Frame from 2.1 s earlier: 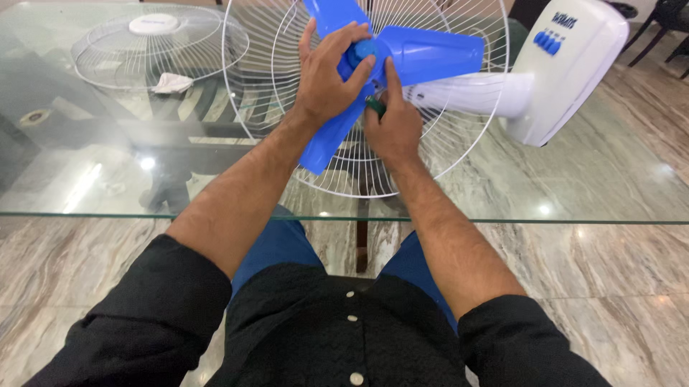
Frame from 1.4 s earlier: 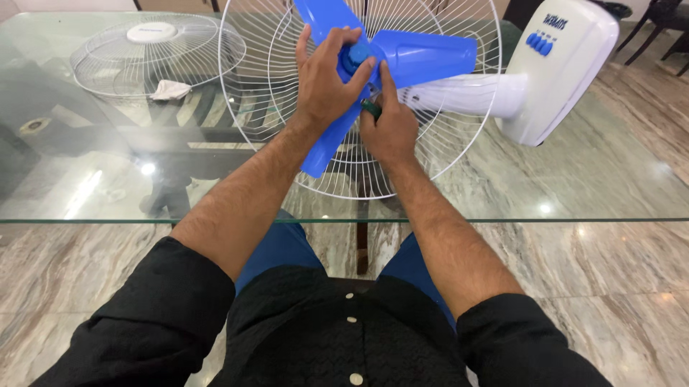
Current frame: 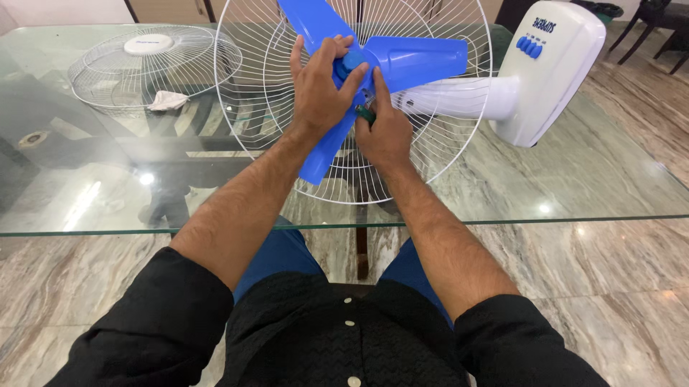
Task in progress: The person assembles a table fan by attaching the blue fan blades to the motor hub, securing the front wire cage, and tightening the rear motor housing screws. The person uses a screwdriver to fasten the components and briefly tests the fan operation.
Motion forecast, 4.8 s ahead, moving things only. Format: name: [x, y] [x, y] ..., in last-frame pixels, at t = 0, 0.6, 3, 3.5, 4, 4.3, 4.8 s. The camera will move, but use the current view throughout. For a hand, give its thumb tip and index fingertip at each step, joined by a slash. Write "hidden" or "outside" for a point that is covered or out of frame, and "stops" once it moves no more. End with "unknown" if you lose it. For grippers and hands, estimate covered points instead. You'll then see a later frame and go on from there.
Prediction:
blue three-blade fan rotor: [358, 67] [360, 70] [349, 92] [357, 69] [353, 71] stops

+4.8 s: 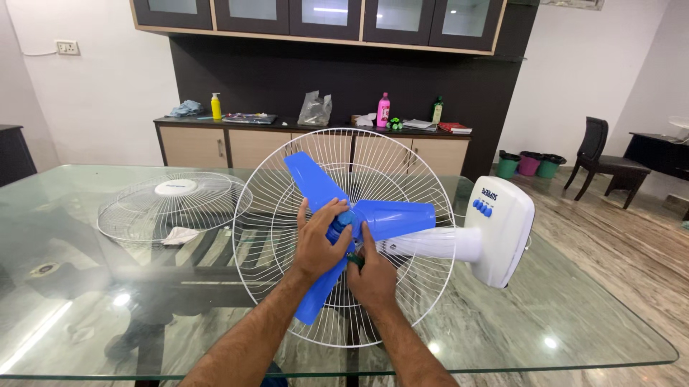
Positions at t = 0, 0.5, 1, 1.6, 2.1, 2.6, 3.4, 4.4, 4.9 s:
white table fan: [401, 243] [401, 243] [401, 243] [401, 243] [401, 243] [401, 243] [396, 239] [392, 228] [391, 225]
green-handled screwdriver: [355, 259] [364, 253] [359, 260] [359, 259] [358, 261] [361, 257] [513, 216] [514, 242] [506, 238]
blue three-blade fan rotor: [350, 223] [355, 221] [361, 221] [370, 224] [371, 227] [365, 218] [400, 140] stops
blue hub cap nut: [344, 217] [349, 217] [355, 216] [366, 220] [367, 222] [361, 213] [363, 175] stops
left hand: [350, 229]/[346, 208] [346, 229]/[347, 208] [356, 231]/[341, 208] [356, 231]/[349, 207] [354, 231]/[347, 208] [359, 222]/[343, 201] [375, 358]/[376, 317] [360, 255]/[359, 242] [265, 217]/[280, 228]
right hand: [353, 261]/[368, 224] [357, 252]/[369, 231] [349, 251]/[360, 259] [353, 255]/[361, 254] [353, 252]/[362, 257] [354, 251]/[362, 255] [491, 219]/[527, 226] [486, 242]/[523, 244] [491, 238]/[510, 232]

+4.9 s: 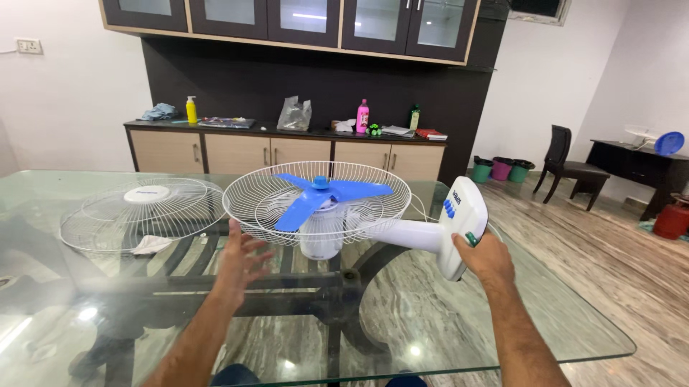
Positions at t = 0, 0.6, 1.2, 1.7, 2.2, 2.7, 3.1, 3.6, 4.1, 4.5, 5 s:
white table fan: [364, 228] [344, 214] [298, 165] [323, 168] [325, 174] [317, 171] [311, 176] stops
green-handled screwdriver: [470, 239] [435, 258] [366, 262] [387, 271] [356, 295] [328, 301] [343, 263] [331, 273] [342, 262] [327, 272] [329, 271]
left hand: [235, 222]/[251, 232] [227, 190]/[243, 188] [202, 79]/[214, 89] [250, 78]/[258, 69] [262, 91]/[265, 77] [313, 243]/[300, 215] [324, 272]/[298, 234] [308, 273]/[300, 232] [303, 270]/[302, 257] [298, 260]/[302, 251] [300, 265]/[301, 254]
right hand: [456, 239]/[474, 233] [425, 246]/[436, 246] [356, 265]/[347, 278] [373, 272]/[386, 279] [349, 300]/[369, 262] [327, 310]/[348, 274] [336, 270]/[341, 258] [326, 277]/[337, 273] [335, 267]/[341, 267] [324, 275]/[324, 266] [325, 278]/[327, 255]

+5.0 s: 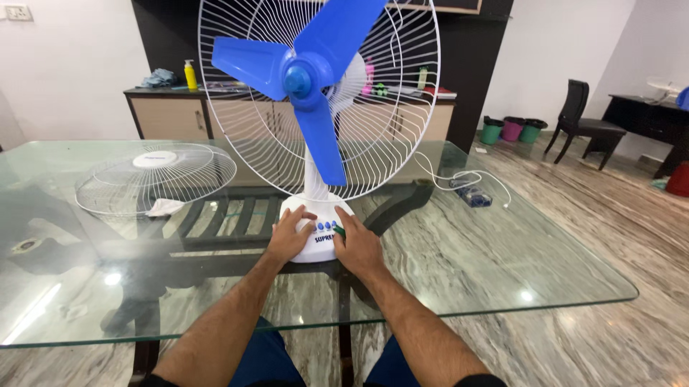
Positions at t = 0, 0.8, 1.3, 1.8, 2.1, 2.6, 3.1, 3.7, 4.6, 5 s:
white table fan: [315, 135] [315, 137] [317, 136] [310, 138] [312, 138] [316, 139] [315, 135] [324, 139] [320, 154] [327, 144]
green-handled screwdriver: [339, 230] [354, 223] [353, 224] [386, 211] [379, 208] [362, 220] [353, 224] [342, 198] [344, 240] [348, 233]
left hand: [310, 226]/[311, 216] [318, 233]/[307, 226] [325, 228]/[315, 226] [332, 245]/[316, 221] [333, 247]/[319, 223] [322, 236]/[322, 224] [323, 229]/[318, 221] [323, 192]/[323, 187] [321, 211]/[310, 175] [269, 151]/[282, 159]
right hand: [336, 237]/[337, 215] [354, 231]/[358, 223] [352, 231]/[358, 226] [379, 208]/[375, 208] [363, 206]/[360, 216] [351, 216]/[347, 214] [343, 223]/[340, 213] [335, 197]/[336, 188] [320, 254]/[344, 224] [328, 262]/[345, 220]

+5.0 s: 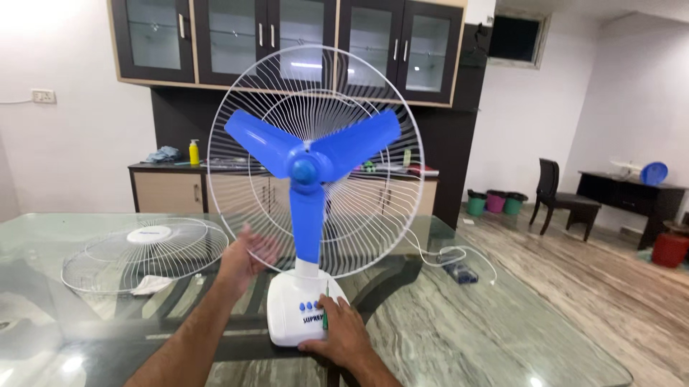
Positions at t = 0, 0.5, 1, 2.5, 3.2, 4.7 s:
white table fan: [308, 220] [313, 207] [309, 216] [303, 262] [321, 254] [348, 258]
green-handled screwdriver: [325, 314] [328, 316] [327, 326] [382, 271] [406, 270] [338, 308]
blue three-blade fan rotor: [307, 168] [307, 168] [307, 168] [307, 168] [307, 168] [304, 253]
blue hub cap nut: [304, 170] [304, 170] [304, 170] [304, 170] [304, 170] [296, 248]
left hand: [250, 226]/[262, 234] [303, 288]/[292, 251] [315, 270]/[310, 252] [369, 304]/[356, 306] [304, 338]/[310, 310] [308, 270]/[293, 238]
right hand: [302, 348]/[323, 299] [301, 351]/[330, 298] [300, 363]/[324, 311] [387, 270]/[380, 256] [403, 268]/[404, 253] [326, 311]/[331, 279]

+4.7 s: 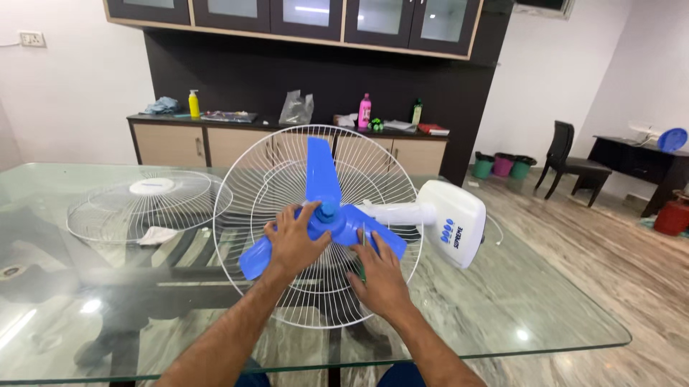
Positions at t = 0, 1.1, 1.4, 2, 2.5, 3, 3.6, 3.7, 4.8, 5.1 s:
green-handled screwdriver: [362, 271] [370, 250] [367, 250] [361, 261] stops
blue three-blade fan rotor: [327, 218] [334, 229] stops
blue hub cap nut: [326, 211] [332, 222] stops
left hand: [332, 234]/[316, 203] [337, 228]/[330, 212] [339, 229]/[326, 212] [333, 229]/[332, 210] [338, 228]/[327, 206] [337, 230]/[328, 210] [342, 227]/[325, 211] [340, 229]/[331, 209] [342, 226]/[326, 209] [340, 228]/[325, 211]
right hand: [350, 273]/[355, 244] [358, 254]/[370, 232] [357, 255]/[370, 232] [354, 261]/[372, 233] stops

